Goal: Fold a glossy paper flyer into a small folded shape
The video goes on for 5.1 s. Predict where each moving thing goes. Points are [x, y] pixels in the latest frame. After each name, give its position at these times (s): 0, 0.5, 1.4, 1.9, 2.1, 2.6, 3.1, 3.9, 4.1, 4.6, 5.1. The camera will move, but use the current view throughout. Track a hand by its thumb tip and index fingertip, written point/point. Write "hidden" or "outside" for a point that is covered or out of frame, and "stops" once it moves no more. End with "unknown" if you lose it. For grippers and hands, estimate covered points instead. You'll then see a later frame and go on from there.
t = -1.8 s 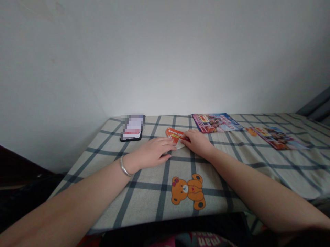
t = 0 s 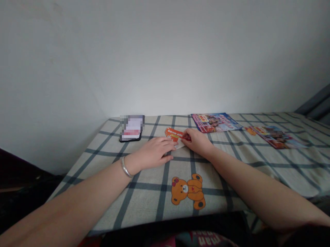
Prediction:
right hand: [182, 140]/[184, 139] [183, 143]/[180, 141] [183, 143]/[179, 144] [182, 147]/[177, 149] [182, 147]/[178, 149] [186, 142]/[186, 145] [191, 138]/[193, 141] [181, 149]/[182, 151] [181, 149]/[182, 150] [190, 138]/[193, 142] [190, 138]/[189, 135]

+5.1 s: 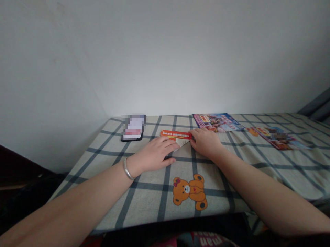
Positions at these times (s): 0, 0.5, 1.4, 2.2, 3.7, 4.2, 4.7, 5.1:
folded glossy paper flyer: [177, 139] [176, 139] [176, 139] [172, 146] [176, 145] [177, 146] [175, 145] [174, 145]
left hand: [175, 161]/[179, 148] [175, 160]/[182, 148] [176, 162]/[179, 147] [176, 157]/[175, 143] [168, 149]/[179, 144] [166, 148]/[176, 150] [165, 143]/[168, 143] [165, 142]/[168, 142]
right hand: [191, 138]/[191, 135] [188, 141]/[181, 136] [190, 140]/[181, 135] [189, 141]/[181, 135] [183, 149]/[177, 140] [182, 153]/[176, 145] [182, 153]/[176, 143] [182, 153]/[177, 147]

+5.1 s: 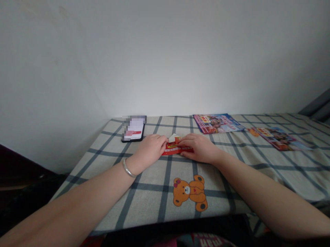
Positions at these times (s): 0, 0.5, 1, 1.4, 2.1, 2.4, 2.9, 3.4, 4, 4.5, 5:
left hand: [165, 143]/[168, 143] [170, 149]/[169, 147] [174, 155]/[173, 147] [175, 155]/[172, 149] [174, 150]/[170, 149] [172, 149]/[171, 149] [167, 150]/[171, 150] [170, 149]/[171, 149] [170, 146]/[170, 144] stops
right hand: [182, 154]/[177, 148] [181, 150]/[182, 151] [182, 152]/[183, 153] [181, 155]/[181, 153] [182, 148]/[184, 148] [182, 148]/[184, 147] [183, 149]/[183, 148] [181, 151]/[184, 150] [181, 146]/[181, 144] [180, 144]/[181, 142] [179, 144]/[183, 143]

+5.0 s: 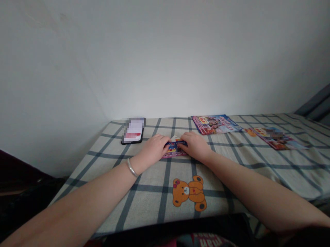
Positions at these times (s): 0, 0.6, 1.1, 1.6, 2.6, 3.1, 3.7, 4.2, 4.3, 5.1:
left hand: [168, 145]/[170, 144] [168, 145]/[172, 141] [170, 147]/[174, 145] [170, 150]/[177, 149] [164, 150]/[170, 153] [161, 151]/[164, 156] [171, 153]/[176, 150] [169, 152]/[171, 150] stops
right hand: [178, 145]/[182, 144] [178, 144]/[180, 143] [180, 144]/[180, 142] [180, 144]/[179, 142] [180, 144]/[179, 142] [180, 144]/[179, 142] [180, 143]/[179, 141] [181, 144]/[175, 146] [181, 146]/[175, 146] [191, 143]/[190, 146]

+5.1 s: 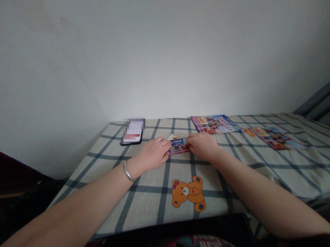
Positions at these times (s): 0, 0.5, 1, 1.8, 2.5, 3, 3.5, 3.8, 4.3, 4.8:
folded glossy paper flyer: [177, 145] [177, 145] [177, 145] [175, 145] [177, 144] [181, 131] [176, 137] [174, 138] [174, 140] [176, 143]
left hand: [168, 152]/[172, 149] [169, 152]/[172, 149] [169, 152]/[173, 149] [168, 150]/[172, 139] [167, 149]/[174, 142] [165, 147]/[171, 141] [166, 147]/[174, 136] [169, 149]/[175, 144] [167, 149]/[170, 148] [165, 148]/[168, 148]
right hand: [190, 144]/[189, 146] [195, 142]/[194, 145] [192, 141]/[193, 141] [183, 145]/[182, 140] [187, 144]/[185, 140] [193, 131]/[193, 131] [186, 141]/[184, 140] [183, 145]/[182, 145] [183, 149]/[179, 147] [187, 147]/[181, 149]

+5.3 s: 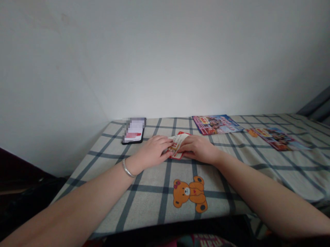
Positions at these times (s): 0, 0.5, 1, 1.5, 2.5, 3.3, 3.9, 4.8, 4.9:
left hand: [172, 153]/[175, 146] [175, 161]/[176, 148] [170, 154]/[176, 150] [172, 153]/[171, 151] [171, 149]/[167, 149] [170, 147]/[167, 147] [171, 149]/[175, 149] stops
right hand: [181, 156]/[177, 154] [180, 157]/[175, 155] [187, 148]/[184, 147] [182, 153]/[182, 154] [183, 147]/[183, 145] [182, 145]/[184, 145] [182, 145]/[182, 144] [181, 149]/[176, 147] [182, 149]/[176, 145]

